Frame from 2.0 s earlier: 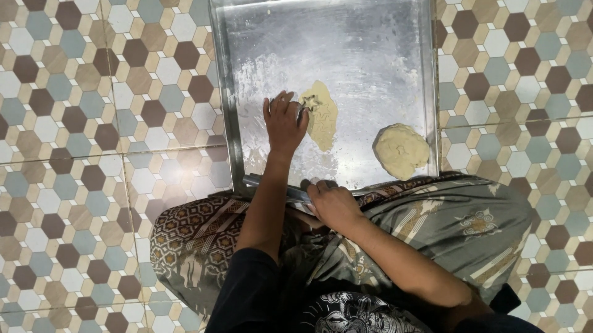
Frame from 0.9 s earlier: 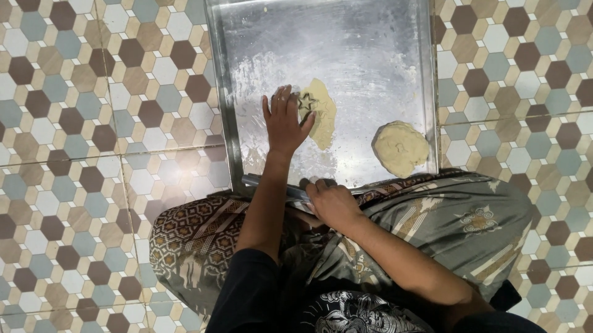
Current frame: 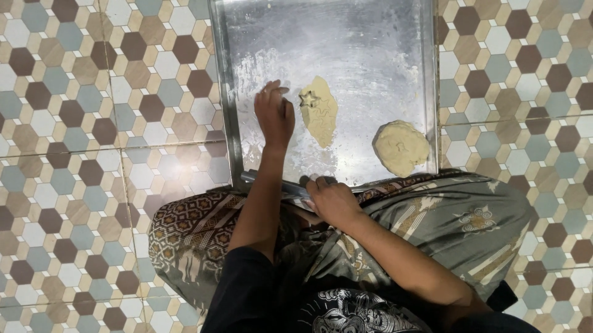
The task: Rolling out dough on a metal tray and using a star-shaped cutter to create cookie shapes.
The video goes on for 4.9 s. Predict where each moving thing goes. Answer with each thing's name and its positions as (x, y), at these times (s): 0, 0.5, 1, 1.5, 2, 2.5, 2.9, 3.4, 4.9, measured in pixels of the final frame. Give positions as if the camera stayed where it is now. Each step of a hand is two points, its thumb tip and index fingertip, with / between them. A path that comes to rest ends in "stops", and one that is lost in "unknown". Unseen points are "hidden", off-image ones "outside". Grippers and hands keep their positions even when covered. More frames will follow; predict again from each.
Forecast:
gray pipe rolling pin: (292, 190) (293, 166) (299, 154) (302, 151) (300, 113) (298, 100) stops
left hand: (285, 101)/(288, 92) (258, 149)/(257, 137) (282, 154)/(278, 144) (290, 155)/(276, 146) (280, 97)/(266, 112) (273, 82)/(265, 95) (278, 83)/(267, 86) (281, 85)/(270, 69) (277, 77)/(264, 53)
right hand: (311, 200)/(317, 188) (307, 187)/(317, 179) (323, 174)/(330, 160) (332, 165)/(341, 152) (330, 122)/(335, 110) (323, 107)/(327, 95) (323, 107)/(327, 96) (321, 108)/(330, 91) (328, 84)/(337, 60)

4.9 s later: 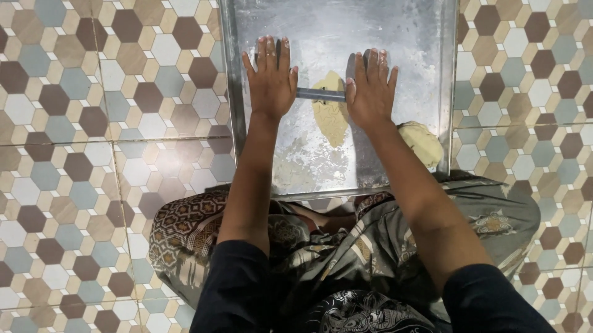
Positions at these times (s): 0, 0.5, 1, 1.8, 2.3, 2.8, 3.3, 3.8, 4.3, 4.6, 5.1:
left hand: (295, 67)/(283, 39) (297, 77)/(283, 49) (294, 61)/(284, 34) (299, 80)/(283, 55) (297, 75)/(285, 50) (295, 60)/(283, 34) (295, 70)/(284, 46) (297, 83)/(284, 59) (297, 76)/(288, 55) (295, 64)/(286, 40) (294, 64)/(285, 38)
right hand: (350, 80)/(360, 54) (351, 90)/(365, 64) (354, 72)/(365, 42) (348, 86)/(362, 56) (352, 79)/(366, 53) (351, 61)/(366, 36) (351, 72)/(364, 45) (351, 83)/(371, 52) (356, 79)/(370, 48) (358, 71)/(371, 34) (357, 72)/(370, 33)

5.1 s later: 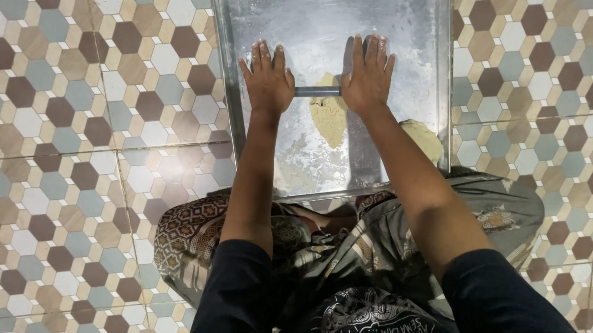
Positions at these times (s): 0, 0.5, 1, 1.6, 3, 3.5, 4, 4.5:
left hand: (287, 71)/(277, 46) (295, 81)/(279, 57) (292, 82)/(278, 59) (290, 78)/(279, 57) (292, 80)/(277, 59) (293, 85)/(277, 64) (246, 60)/(223, 38) (257, 110)/(248, 86)
right hand: (349, 75)/(360, 36) (349, 85)/(361, 56) (347, 88)/(361, 59) (348, 85)/(359, 58) (337, 87)/(355, 58) (329, 107)/(342, 77) (347, 113)/(356, 106) (341, 122)/(352, 117)

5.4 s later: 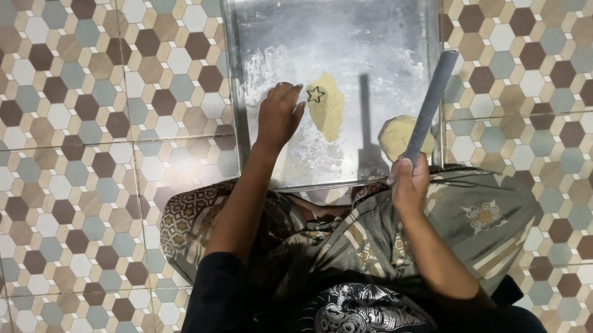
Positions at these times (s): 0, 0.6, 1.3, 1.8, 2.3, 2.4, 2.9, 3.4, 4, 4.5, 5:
gray pipe rolling pin: (429, 109) (404, 96) (398, 96) (396, 97) (390, 97) (390, 98) (386, 99) (385, 98) (386, 98) (388, 93) (389, 91)
star-shaped metal cookie cutter: (316, 94) (316, 99) (313, 100) (313, 100) (265, 89) (285, 91) (323, 84) stops
left hand: (302, 107)/(300, 90) (312, 108)/(312, 93) (312, 106)/(309, 98) (313, 108)/(309, 98) (273, 94)/(267, 90) (292, 98)/(286, 93) (326, 93)/(319, 79) (307, 99)/(302, 79) (325, 98)/(313, 81) (316, 96)/(313, 80) (305, 95)/(307, 78)
right hand: (407, 157)/(399, 160) (387, 141)/(380, 150) (384, 141)/(377, 152) (381, 141)/(376, 153) (379, 141)/(373, 153) (378, 142)/(373, 154) (376, 142)/(370, 155) (374, 141)/(369, 156) (375, 139)/(370, 153) (378, 136)/(371, 150) (379, 136)/(370, 148)

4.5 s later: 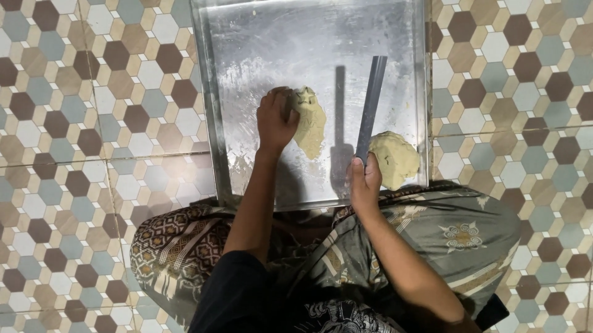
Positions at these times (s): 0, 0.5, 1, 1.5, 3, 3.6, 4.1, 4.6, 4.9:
gray pipe rolling pin: (370, 111) (370, 110) (368, 111) (366, 111) (302, 95) (299, 93) (297, 99) stops
left hand: (297, 110)/(293, 94) (287, 108)/(288, 91) (303, 108)/(301, 93) (304, 109)/(301, 94) (277, 85)/(267, 87) (279, 81)/(267, 96) (279, 84)/(272, 91) (276, 87)/(269, 82) (278, 87)/(270, 68)
right hand: (359, 157)/(352, 170) (359, 157)/(351, 169) (356, 157)/(349, 169) (356, 157)/(349, 168) (338, 108)/(334, 88) (329, 97)/(327, 87) (326, 90)/(330, 89) (327, 90)/(326, 57) (328, 89)/(328, 54)

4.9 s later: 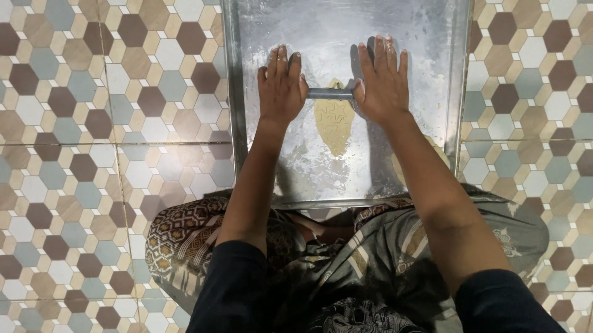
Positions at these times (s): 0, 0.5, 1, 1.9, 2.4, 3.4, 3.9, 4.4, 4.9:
left hand: (301, 76)/(295, 54) (298, 67)/(294, 39) (297, 70)/(289, 41) (296, 63)/(283, 40) (298, 65)/(284, 42) (295, 65)/(282, 45) (297, 58)/(283, 37) (300, 82)/(286, 54) (299, 71)/(287, 46)
right hand: (359, 83)/(364, 44) (362, 71)/(370, 32) (357, 69)/(371, 36) (363, 65)/(378, 33) (363, 65)/(379, 33) (364, 67)/(382, 34) (365, 58)/(385, 27) (361, 83)/(382, 51) (366, 72)/(383, 39)

